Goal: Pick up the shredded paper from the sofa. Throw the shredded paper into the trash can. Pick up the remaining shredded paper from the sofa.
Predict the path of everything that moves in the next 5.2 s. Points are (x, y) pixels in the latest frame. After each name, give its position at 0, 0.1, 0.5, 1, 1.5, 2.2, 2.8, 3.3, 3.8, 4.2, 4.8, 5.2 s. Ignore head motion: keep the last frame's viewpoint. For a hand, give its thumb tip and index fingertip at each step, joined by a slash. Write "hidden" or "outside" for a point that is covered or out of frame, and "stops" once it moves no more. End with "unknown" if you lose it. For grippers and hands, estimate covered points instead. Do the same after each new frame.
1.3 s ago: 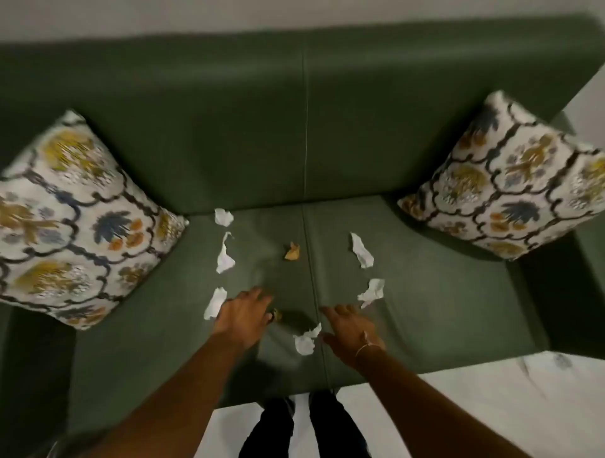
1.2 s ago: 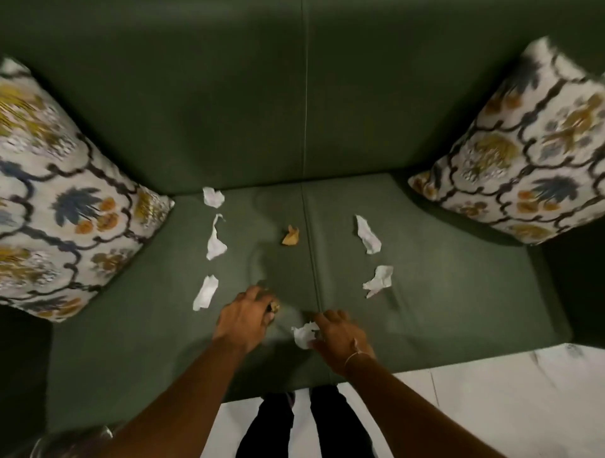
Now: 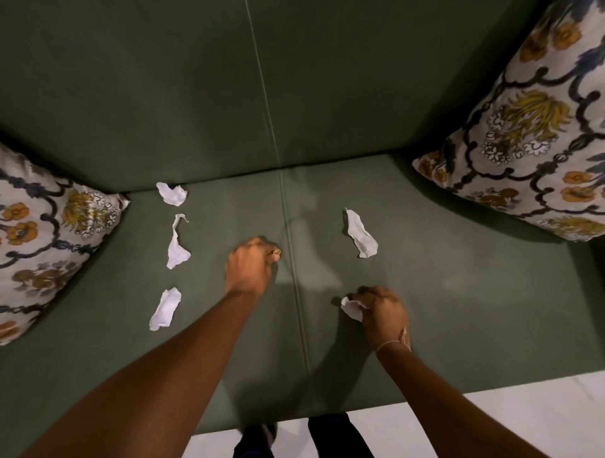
crumpled white paper scrap: (352, 308) (345, 310) (227, 362) outside outside hidden hidden hidden hidden hidden hidden hidden
long white paper strip: (360, 234) (360, 234) (360, 234) (360, 234) (360, 234) (360, 234) (355, 228) (321, 213) (180, 202) (165, 206) outside outside
short white paper strip: (165, 309) (165, 309) (165, 309) (165, 309) (165, 309) (165, 309) (174, 299) hidden hidden hidden hidden hidden
white paper scrap with thin tail: (177, 248) (177, 248) (177, 248) (177, 248) (177, 248) (177, 248) (177, 248) (178, 254) (163, 266) (117, 328) outside outside
orange-brown paper scrap: (275, 254) (269, 270) (152, 393) outside outside hidden hidden hidden hidden hidden hidden hidden
left hand: (273, 257)/(277, 253) (269, 271)/(270, 265) (155, 389)/(157, 380) outside outside outside (177, 306)/(167, 292) (168, 268)/(170, 267) (149, 260)/(154, 274) (96, 332)/(101, 326) outside outside
right hand: (353, 309)/(351, 300) (349, 309)/(346, 300) (228, 355)/(226, 353) outside outside/(76, 455) (128, 365)/(144, 340) (351, 244)/(359, 221) (324, 226)/(324, 223) (189, 214)/(191, 213) (169, 207)/(176, 202) outside outside

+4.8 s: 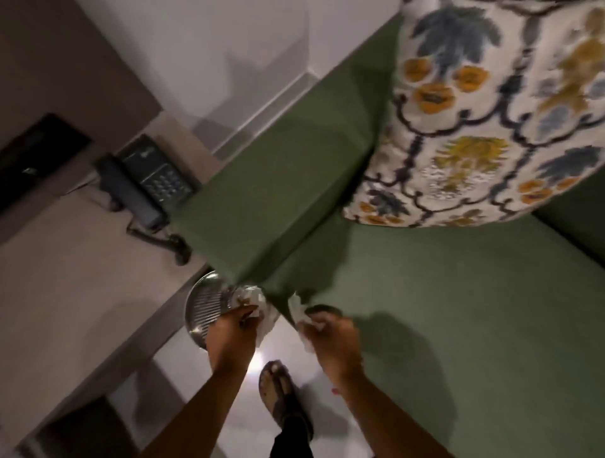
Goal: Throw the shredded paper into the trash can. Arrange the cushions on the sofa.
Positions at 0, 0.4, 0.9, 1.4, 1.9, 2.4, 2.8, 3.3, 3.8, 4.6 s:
long white paper strip: (301, 316) (212, 317) hidden hidden hidden hidden hidden hidden hidden hidden
white paper scrap with thin tail: (262, 314) (212, 330) hidden hidden hidden hidden hidden hidden hidden hidden
floral patterned cushion: (496, 109) (496, 109) (496, 109) (496, 109) (485, 128) outside outside stops
left hand: (257, 312)/(255, 308) (205, 321)/(201, 322) (210, 327)/(213, 331) (378, 258)/(348, 217) (438, 190)/(423, 151) (543, 198)/(538, 165) outside/(595, 303) outside outside outside
right hand: (300, 322)/(303, 328) (225, 312)/(239, 312) (256, 327)/(256, 320) (513, 237)/(514, 216) (573, 194)/(598, 151) outside outside outside outside outside

